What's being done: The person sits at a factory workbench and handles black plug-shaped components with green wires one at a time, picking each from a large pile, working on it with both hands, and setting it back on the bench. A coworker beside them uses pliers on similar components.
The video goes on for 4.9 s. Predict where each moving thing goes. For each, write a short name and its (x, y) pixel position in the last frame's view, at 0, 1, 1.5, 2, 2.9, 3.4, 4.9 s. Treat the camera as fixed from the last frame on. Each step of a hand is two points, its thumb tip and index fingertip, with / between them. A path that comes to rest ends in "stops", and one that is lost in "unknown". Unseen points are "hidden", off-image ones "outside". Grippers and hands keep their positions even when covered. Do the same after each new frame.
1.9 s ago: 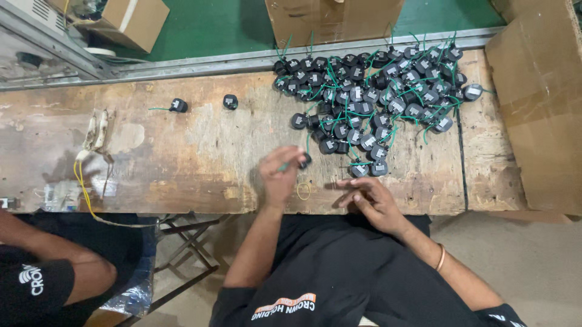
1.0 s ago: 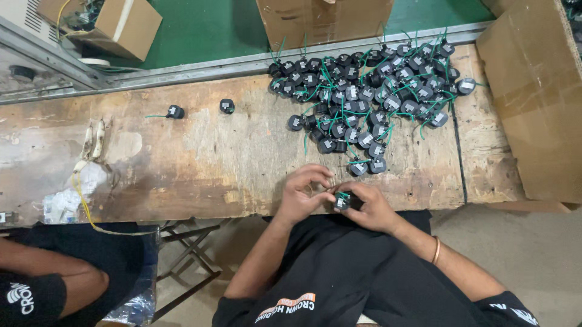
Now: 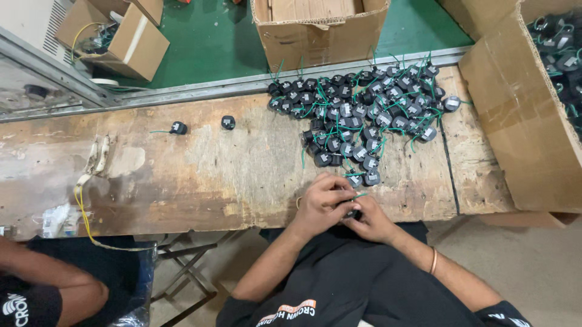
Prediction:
black round component with white label: (228, 122) (228, 122) (264, 112) hidden hidden hidden hidden
bunch of black wired components: hidden hidden hidden hidden (361, 209) (368, 206) (362, 197)
black round component with green wire: hidden hidden hidden (264, 158) (360, 212) hidden hidden
left hand: (354, 206)/(352, 195) (198, 132)/(165, 134) (270, 98)/(233, 78) (259, 149)/(244, 142) (326, 189)/(319, 181) (315, 176)/(317, 174) (315, 179)/(314, 176)
right hand: (339, 220)/(340, 202) (344, 211)/(339, 191) (344, 211)/(336, 204) (345, 208)/(340, 197) (348, 221)/(354, 207) (351, 213)/(353, 188) (361, 208)/(355, 187)

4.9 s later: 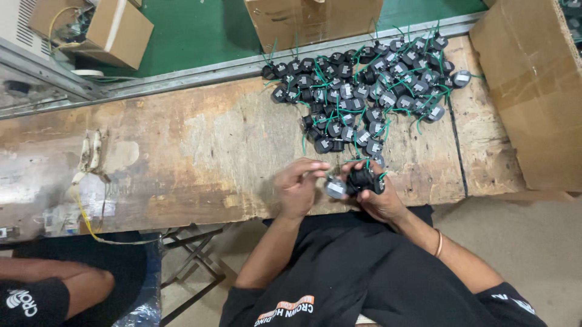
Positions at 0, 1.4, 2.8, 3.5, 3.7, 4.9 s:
black round component with green wire: (336, 189) (360, 173) hidden hidden hidden hidden
black round component with white label: hidden hidden (311, 145) (290, 162) (293, 162) (351, 196)
left hand: (317, 166)/(316, 162) (298, 145)/(300, 142) (321, 153)/(307, 127) (320, 178)/(318, 172) (300, 172)/(299, 159) (346, 186)/(354, 179)
right hand: (365, 193)/(358, 171) (370, 189)/(368, 157) outside (336, 209)/(329, 177) (337, 212)/(326, 193) (343, 206)/(341, 189)

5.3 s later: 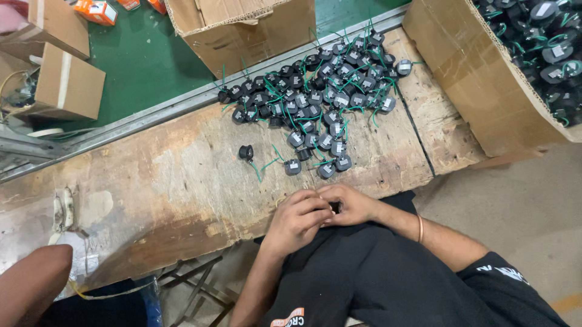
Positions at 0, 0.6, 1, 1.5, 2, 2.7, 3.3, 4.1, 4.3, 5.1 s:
black round component with white label: (334, 208) (331, 197) (330, 200) (330, 200) (330, 203) (104, 281) (199, 204) (235, 197) (235, 198) (61, 216)
left hand: (323, 221)/(329, 212) (310, 200)/(309, 190) (319, 203)/(317, 194) (255, 207)/(252, 206) (335, 222)/(318, 207) (105, 271)/(89, 280) (218, 199)/(199, 196) (274, 191)/(241, 182) (275, 193)/(242, 182) (231, 196)/(218, 187)
right hand: (322, 228)/(319, 212) (328, 215)/(321, 200) (329, 216)/(323, 199) (327, 209)/(317, 194) (336, 209)/(318, 188) (325, 207)/(314, 182) (329, 201)/(318, 180) (331, 201)/(319, 185) (330, 201)/(319, 187) (329, 204)/(320, 193)

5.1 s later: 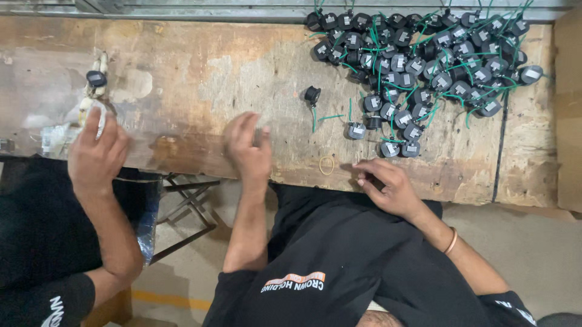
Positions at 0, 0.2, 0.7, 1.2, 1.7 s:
left hand: (265, 132)/(257, 117) (327, 124)/(327, 115) (180, 111)/(157, 101) (311, 125)/(296, 103) (320, 122)/(330, 110)

